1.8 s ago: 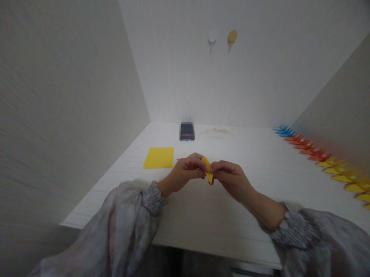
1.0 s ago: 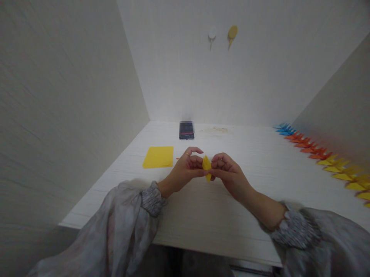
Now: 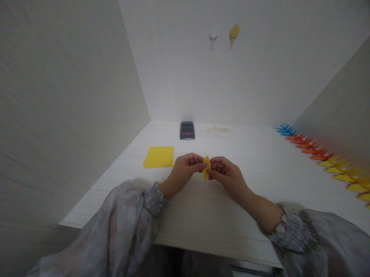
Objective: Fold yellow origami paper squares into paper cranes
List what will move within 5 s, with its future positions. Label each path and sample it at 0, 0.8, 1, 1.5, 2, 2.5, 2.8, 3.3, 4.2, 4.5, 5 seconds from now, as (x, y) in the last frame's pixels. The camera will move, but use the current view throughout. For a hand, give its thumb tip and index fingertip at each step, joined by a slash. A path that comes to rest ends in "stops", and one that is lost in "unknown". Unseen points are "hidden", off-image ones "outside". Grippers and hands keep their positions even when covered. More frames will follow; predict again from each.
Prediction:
yellow origami paper crane: (206, 168) (207, 167) (207, 166) (207, 167) (207, 167) (207, 167) (207, 169) (210, 169) (211, 177) (211, 179) (211, 175)
right hand: (208, 171)/(210, 164) (209, 170)/(210, 166) (208, 169)/(210, 165) (209, 171)/(211, 167) (206, 169)/(208, 167) (206, 169)/(207, 171) (206, 170)/(208, 173) (208, 171)/(209, 173) (210, 179)/(209, 180) (210, 182)/(209, 184) (208, 178)/(212, 180)

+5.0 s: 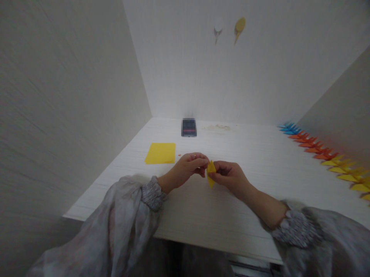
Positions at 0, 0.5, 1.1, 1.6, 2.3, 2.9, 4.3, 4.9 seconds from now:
yellow origami paper crane: (211, 172) (211, 168) (209, 169) (210, 169) (209, 170) (208, 169) (208, 154) (210, 159)
left hand: (209, 162)/(209, 165) (210, 161)/(209, 161) (208, 160)/(208, 162) (212, 165)/(209, 162) (210, 161)/(210, 161) (209, 162)/(209, 156) (210, 158)/(212, 156) (211, 162)/(206, 155)
right hand: (208, 175)/(213, 177) (210, 170)/(213, 174) (208, 171)/(210, 174) (206, 170)/(209, 174) (207, 171)/(210, 173) (206, 171)/(210, 175) (211, 163)/(207, 162) (213, 162)/(214, 158)

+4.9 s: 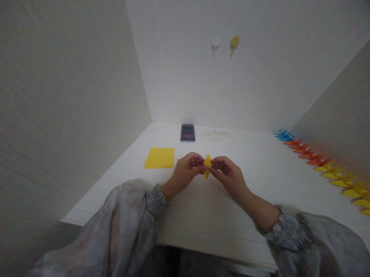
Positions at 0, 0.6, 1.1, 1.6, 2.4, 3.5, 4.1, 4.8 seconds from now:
yellow origami paper crane: (208, 165) (209, 166) (209, 167) (209, 169) (208, 171) (208, 177) (209, 182) (205, 169)
left hand: (208, 168)/(204, 161) (208, 172)/(205, 162) (207, 171)/(205, 166) (208, 173)/(206, 169) (208, 173)/(199, 159) (210, 178)/(202, 162) (210, 183)/(205, 165) (206, 170)/(194, 159)
right hand: (210, 169)/(212, 164) (212, 171)/(213, 165) (212, 173)/(212, 169) (213, 172)/(212, 173) (210, 170)/(216, 160) (207, 172)/(209, 175) (218, 163)/(216, 167) (207, 173)/(208, 175)

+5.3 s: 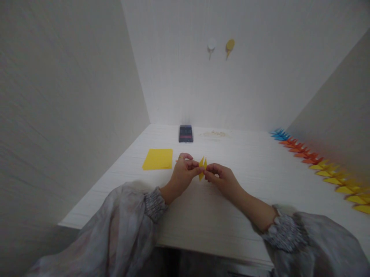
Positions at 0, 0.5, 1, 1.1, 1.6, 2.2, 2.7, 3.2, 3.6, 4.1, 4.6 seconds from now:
yellow origami paper crane: (202, 168) (204, 170) (206, 168) (204, 168) (206, 177) (204, 177) (202, 176) (201, 173) stops
left hand: (204, 168)/(192, 159) (207, 169)/(196, 161) (207, 168)/(202, 160) (206, 168)/(205, 164) (208, 173)/(209, 175) (209, 175)/(211, 174) (210, 171)/(208, 170) (207, 167)/(206, 168) (207, 169)/(206, 170) (206, 172)/(207, 173) (206, 171)/(206, 173)
right hand: (204, 172)/(205, 175) (203, 175)/(205, 182) (205, 174)/(208, 182) (205, 175)/(208, 181) (211, 172)/(208, 170) (212, 172)/(212, 171) (212, 172)/(213, 176) (211, 174)/(207, 172) (213, 169)/(210, 172) (209, 171)/(210, 173) (209, 171)/(210, 176)

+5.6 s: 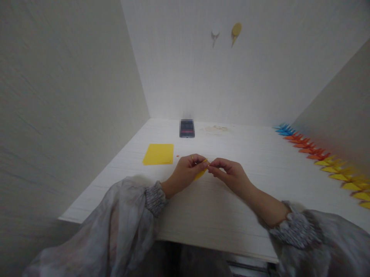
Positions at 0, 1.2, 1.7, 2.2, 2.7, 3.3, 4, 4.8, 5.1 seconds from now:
yellow origami paper crane: (202, 170) (205, 168) (211, 162) (212, 167) (212, 172) (214, 172) (214, 171) (210, 166) (211, 171)
left hand: (209, 163)/(208, 165) (209, 163)/(210, 158) (211, 165)/(207, 159) (211, 170)/(205, 157) (213, 171)/(207, 177) (213, 170)/(207, 176) (210, 169)/(205, 177) (210, 168)/(206, 162) (213, 171)/(213, 164)
right hand: (209, 168)/(209, 171) (213, 164)/(212, 167) (216, 163)/(220, 169) (214, 163)/(210, 172) (214, 167)/(218, 176) (219, 167)/(223, 175) (219, 166)/(224, 176) (222, 162)/(216, 153) (218, 168)/(210, 160)

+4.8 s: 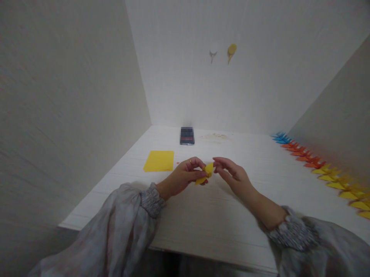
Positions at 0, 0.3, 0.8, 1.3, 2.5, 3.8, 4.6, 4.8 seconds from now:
yellow origami paper crane: (206, 173) (208, 178) (208, 178) (208, 177) (205, 165) (209, 181) stops
left hand: (207, 175)/(203, 169) (209, 178)/(210, 171) (209, 179)/(210, 175) (209, 178)/(210, 175) (202, 166)/(205, 159) (206, 180)/(211, 172) (209, 182)/(212, 175) (209, 183)/(213, 177)
right hand: (218, 169)/(213, 160) (215, 175)/(207, 167) (213, 173)/(210, 171) (214, 170)/(212, 170) (209, 170)/(207, 178) (215, 176)/(217, 180) (215, 171)/(209, 166) (214, 171)/(209, 170)

